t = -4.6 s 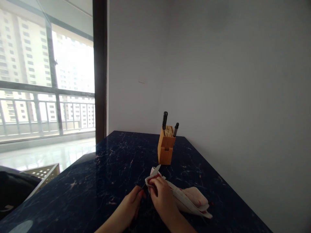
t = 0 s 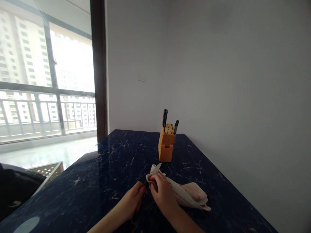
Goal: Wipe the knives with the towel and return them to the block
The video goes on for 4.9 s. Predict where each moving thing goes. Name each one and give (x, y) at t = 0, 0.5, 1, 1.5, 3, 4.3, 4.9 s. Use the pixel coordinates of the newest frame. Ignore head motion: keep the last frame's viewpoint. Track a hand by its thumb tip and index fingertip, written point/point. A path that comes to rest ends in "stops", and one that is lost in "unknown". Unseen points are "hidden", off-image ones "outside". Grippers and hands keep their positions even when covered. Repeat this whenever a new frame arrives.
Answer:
red and white towel: (183, 194) (183, 193) (183, 193) (183, 193) (184, 194) (192, 193) (191, 193)
right hand: (154, 184)/(149, 182) (154, 184)/(149, 183) (154, 184)/(150, 182) (154, 183)/(150, 182) (154, 181)/(150, 180) (168, 168)/(166, 165) (165, 172)/(161, 169)

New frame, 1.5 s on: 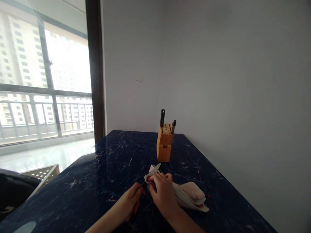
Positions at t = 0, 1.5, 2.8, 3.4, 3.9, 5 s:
red and white towel: (181, 194) (182, 194) (190, 193) (189, 193) (186, 192) (182, 193)
right hand: (152, 184)/(148, 183) (151, 182)/(148, 180) (166, 169)/(164, 165) (163, 172)/(159, 170) (157, 180)/(153, 179) (151, 182)/(148, 181)

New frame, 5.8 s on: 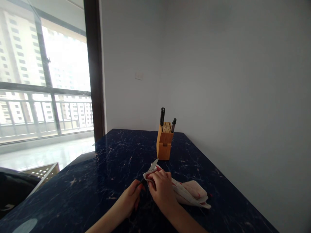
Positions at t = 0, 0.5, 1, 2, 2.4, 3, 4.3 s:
red and white towel: (182, 191) (182, 191) (187, 190) (189, 191) (186, 190) (182, 190) (188, 191)
right hand: (151, 180)/(148, 180) (151, 181)/(147, 179) (160, 172)/(157, 169) (161, 171)/(158, 168) (156, 176)/(152, 174) (152, 180)/(147, 179) (165, 166)/(163, 163)

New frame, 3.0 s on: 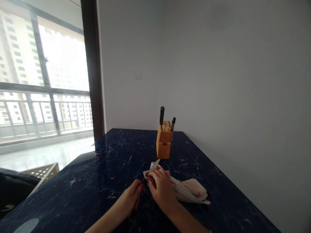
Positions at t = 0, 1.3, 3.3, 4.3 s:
right hand: (152, 179)/(147, 178) (164, 165)/(162, 162) (155, 174)/(150, 170) (150, 179)/(146, 178)

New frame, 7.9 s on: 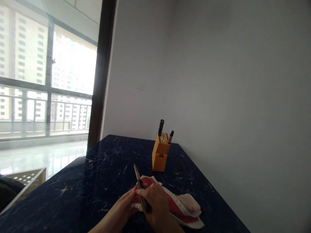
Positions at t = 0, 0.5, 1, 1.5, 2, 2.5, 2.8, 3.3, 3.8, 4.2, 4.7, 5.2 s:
red and white towel: (173, 202) (165, 199) (164, 198) (164, 198) (164, 198) (164, 199) (159, 198) (169, 202) (171, 202) (178, 199) (183, 202) (180, 201)
small black-handled knife: (140, 184) (176, 135) (174, 133) (169, 137) stops
large knife with steel and black handle: (171, 139) (171, 139) (171, 139) (171, 139) (171, 136) (187, 116) (157, 158) (133, 185) (127, 173) (136, 185) (135, 187) (137, 191)
left hand: (137, 189)/(143, 188) (140, 190)/(134, 209) (139, 192)/(135, 211) (139, 192)/(134, 211) (138, 191)/(135, 211) (138, 193)/(134, 213) (139, 190)/(141, 209) (136, 186)/(141, 187) (131, 181)/(130, 180) (133, 190)/(135, 190) (132, 192)/(133, 194) (132, 196)/(133, 197)
right hand: (143, 198)/(136, 191) (184, 129)/(179, 130) (177, 124)/(175, 129) (173, 124)/(173, 124) (171, 135)/(170, 137) (188, 113)/(190, 110) (160, 171)/(161, 168) (142, 205)/(136, 194) (153, 200)/(145, 200) (156, 196)/(154, 188) (162, 185)/(160, 180) (160, 183)/(156, 180)

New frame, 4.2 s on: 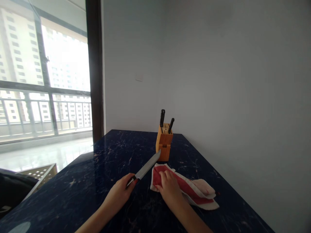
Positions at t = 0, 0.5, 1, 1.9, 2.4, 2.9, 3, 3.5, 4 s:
red and white towel: (183, 186) (188, 189) (185, 188) (178, 190) stops
large knife with steel and black handle: (140, 175) (140, 177) (143, 180) (146, 183) stops
left hand: (137, 180)/(139, 179) (137, 182)/(138, 184) (137, 186)/(139, 186) (141, 191)/(143, 190) (141, 195)/(142, 191) stops
right hand: (161, 184)/(158, 177) (167, 173)/(164, 169) (164, 172)/(160, 169) (150, 186)/(145, 184) (148, 188)/(144, 188) (149, 190)/(143, 189) (148, 189)/(143, 189) (150, 191)/(144, 189) (150, 188)/(145, 187)

